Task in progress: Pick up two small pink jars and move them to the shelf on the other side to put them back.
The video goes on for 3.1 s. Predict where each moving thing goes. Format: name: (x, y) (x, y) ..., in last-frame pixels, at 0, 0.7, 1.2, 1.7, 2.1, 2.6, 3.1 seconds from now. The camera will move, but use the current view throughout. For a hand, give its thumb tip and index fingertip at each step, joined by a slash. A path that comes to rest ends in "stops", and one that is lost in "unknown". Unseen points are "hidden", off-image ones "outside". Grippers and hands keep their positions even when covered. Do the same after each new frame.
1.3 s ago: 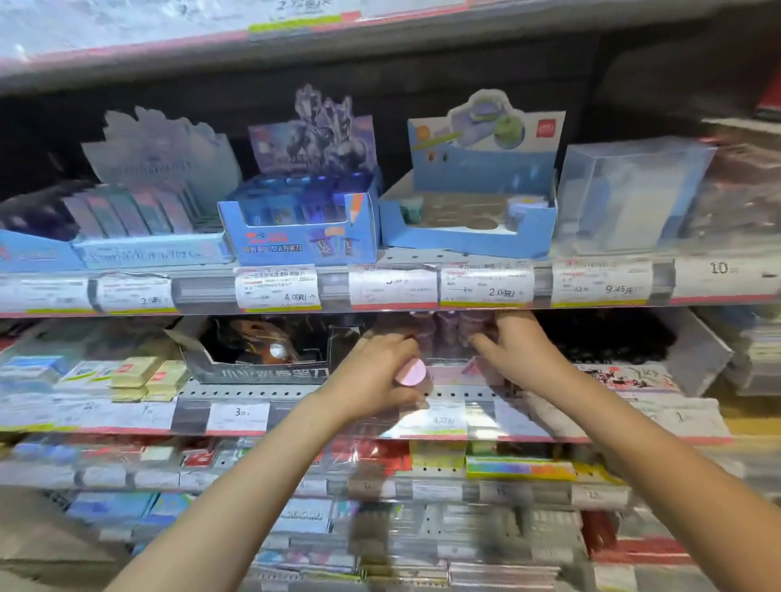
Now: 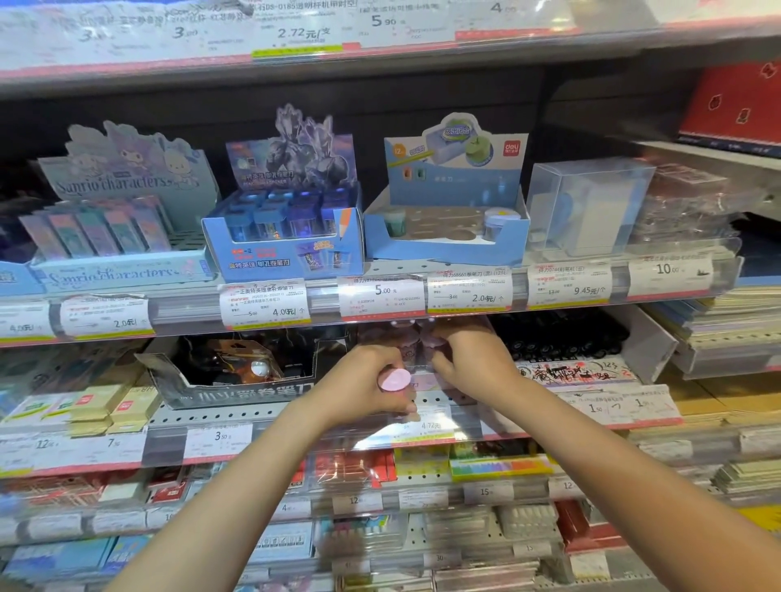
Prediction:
small pink jar: (394, 380) (403, 363) (463, 332) stops
left hand: (418, 408)/(398, 381) (415, 390)/(413, 351) (424, 414)/(420, 340) (425, 412)/(427, 343) (422, 415)/(425, 347) (425, 410)/(427, 346) (423, 383)/(419, 341)
right hand: (436, 351)/(431, 345) (384, 376)/(409, 358) (459, 338)/(453, 326) (464, 348)/(451, 321) (461, 351)/(453, 324) (475, 352)/(451, 340) (488, 357)/(469, 341)

